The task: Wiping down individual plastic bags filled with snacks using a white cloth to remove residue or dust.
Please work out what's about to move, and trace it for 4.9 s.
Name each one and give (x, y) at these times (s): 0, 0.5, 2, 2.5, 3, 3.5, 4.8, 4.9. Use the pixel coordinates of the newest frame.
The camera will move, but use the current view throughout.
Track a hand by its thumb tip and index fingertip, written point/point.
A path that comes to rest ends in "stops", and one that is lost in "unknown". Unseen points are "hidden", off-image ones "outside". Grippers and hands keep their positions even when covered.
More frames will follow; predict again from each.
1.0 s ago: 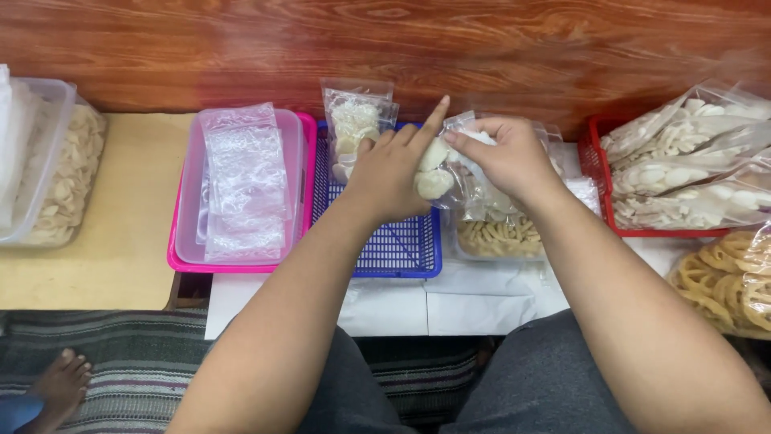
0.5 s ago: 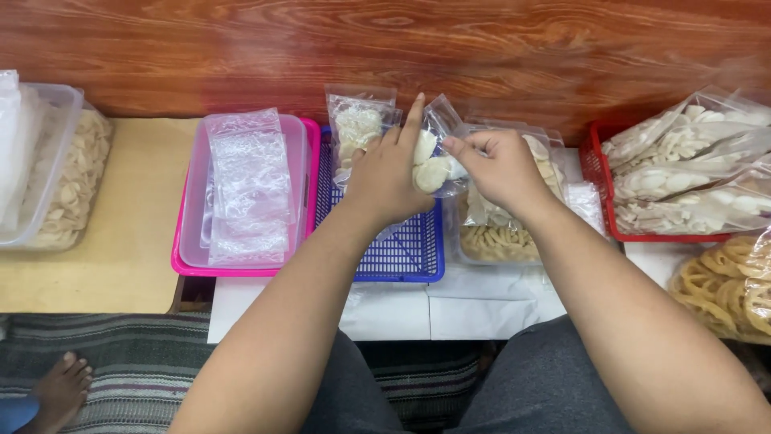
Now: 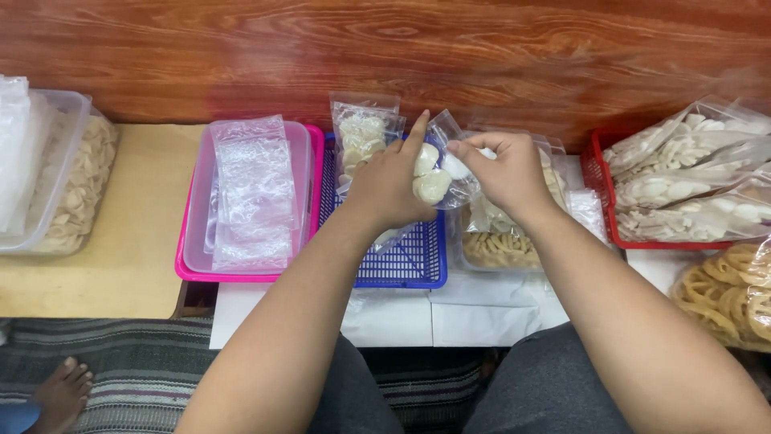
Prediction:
white cloth: (461, 163) (486, 164) (564, 128) (384, 158) (380, 150) (408, 162) (420, 140) (406, 145)
clear bag of round white chips: (430, 176) (440, 177) (527, 171) stops
clear bag of round white chips: (361, 142) (361, 142) (361, 142) (361, 142) (362, 155) (378, 190) (414, 216) (412, 212)
left hand: (426, 212)/(422, 115) (473, 199)/(411, 114) (468, 183)/(451, 156) (356, 171)/(336, 157) (356, 171)/(329, 154) (383, 141)/(373, 123) (426, 190)/(428, 163) (413, 179)/(420, 162)
right hand: (452, 145)/(452, 139) (455, 169)/(458, 159) (556, 127)/(556, 96) (389, 154)/(387, 148) (386, 146)/(380, 146) (406, 142)/(399, 140) (425, 150)/(416, 124) (411, 157)/(401, 126)

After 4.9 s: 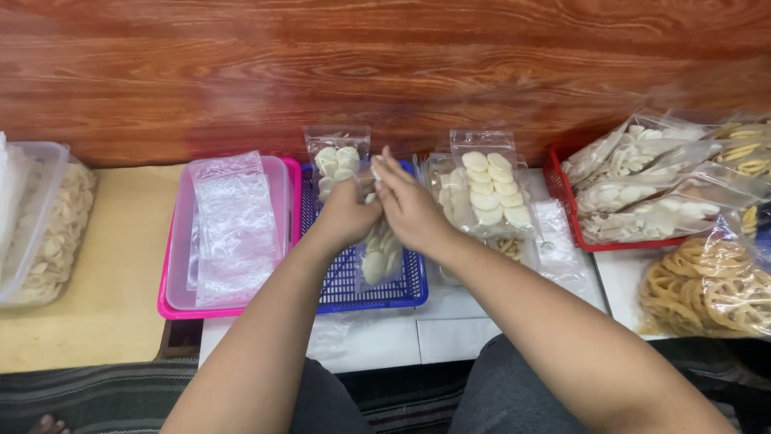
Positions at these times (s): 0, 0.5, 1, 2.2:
clear bag of round white chips: (379, 235) (372, 222) (381, 217) (374, 216)
left hand: (385, 203)/(392, 186) (351, 171)/(366, 155) (333, 146)/(366, 144) (334, 141)/(367, 142)
right hand: (381, 183)/(370, 155) (382, 200)/(359, 162) (353, 213)/(341, 173) (341, 192)/(375, 137)

